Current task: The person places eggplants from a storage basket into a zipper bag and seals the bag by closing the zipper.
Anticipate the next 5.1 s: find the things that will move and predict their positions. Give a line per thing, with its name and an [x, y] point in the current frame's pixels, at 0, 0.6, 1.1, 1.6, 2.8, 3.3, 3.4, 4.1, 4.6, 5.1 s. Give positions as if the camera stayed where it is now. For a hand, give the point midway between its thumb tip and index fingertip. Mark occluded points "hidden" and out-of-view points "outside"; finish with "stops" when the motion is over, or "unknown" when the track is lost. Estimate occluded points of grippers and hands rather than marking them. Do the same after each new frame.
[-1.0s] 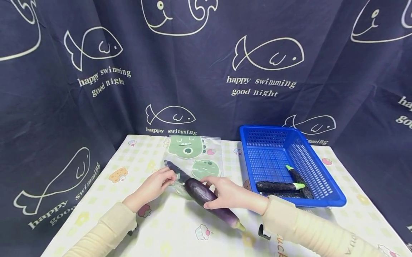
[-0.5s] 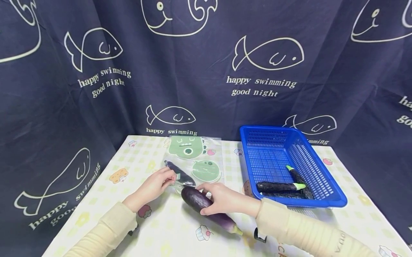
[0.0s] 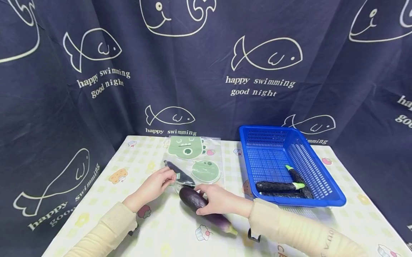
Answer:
plump purple eggplant: [205, 209] [200, 205] [199, 204] [198, 202] [199, 200] [200, 200] [200, 200] [200, 200] [199, 200] [196, 197]
right hand: [199, 202] [194, 199] [195, 198] [194, 197] [207, 208] [209, 211] [209, 211] [208, 209] [208, 208] [204, 206]

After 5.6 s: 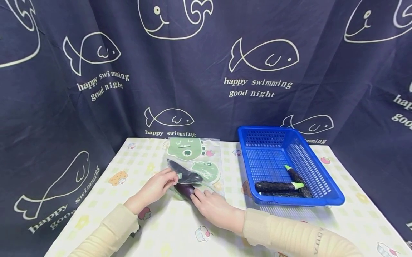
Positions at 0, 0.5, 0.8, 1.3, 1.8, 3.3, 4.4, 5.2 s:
plump purple eggplant: [192, 194] [190, 193] [189, 192] [189, 191] [189, 190] [186, 188] [183, 184] [182, 183]

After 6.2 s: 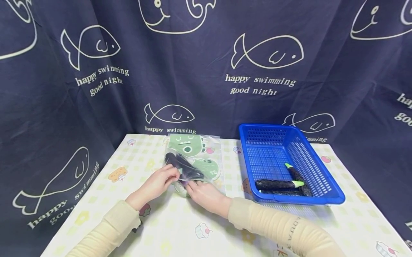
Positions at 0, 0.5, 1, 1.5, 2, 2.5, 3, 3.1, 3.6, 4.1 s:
right hand: [195, 189] [194, 190] [200, 194] [210, 189] [227, 172] [242, 158] [258, 156] [260, 156] [270, 165] [277, 171]

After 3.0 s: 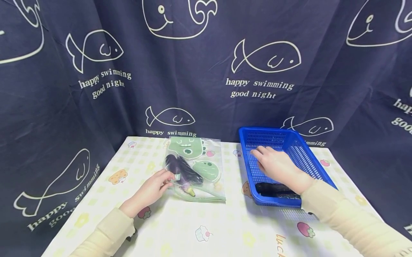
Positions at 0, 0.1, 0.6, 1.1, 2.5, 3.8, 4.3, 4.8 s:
right hand: [258, 158] [260, 158] [269, 167] [277, 173] [282, 188] [280, 188] [282, 184] [283, 182]

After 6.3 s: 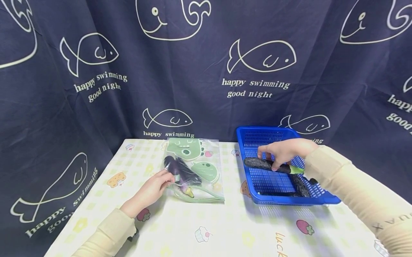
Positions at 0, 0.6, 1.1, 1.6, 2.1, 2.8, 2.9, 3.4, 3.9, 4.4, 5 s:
slender dark eggplant with green stem: [272, 166] [265, 164] [256, 167] [248, 171] [240, 175] [230, 184] [229, 185] [221, 192] [214, 195] [209, 197] [204, 199]
right hand: [270, 166] [263, 163] [254, 166] [246, 170] [239, 175] [228, 183] [227, 184] [221, 191] [213, 194] [208, 196] [204, 198]

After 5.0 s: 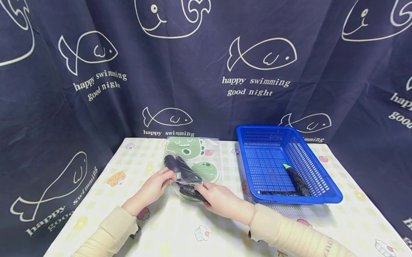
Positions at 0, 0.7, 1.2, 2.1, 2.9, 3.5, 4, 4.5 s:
right hand: [204, 197] [200, 201] [196, 199] [196, 193] [198, 190] [199, 195] [204, 202] [207, 205]

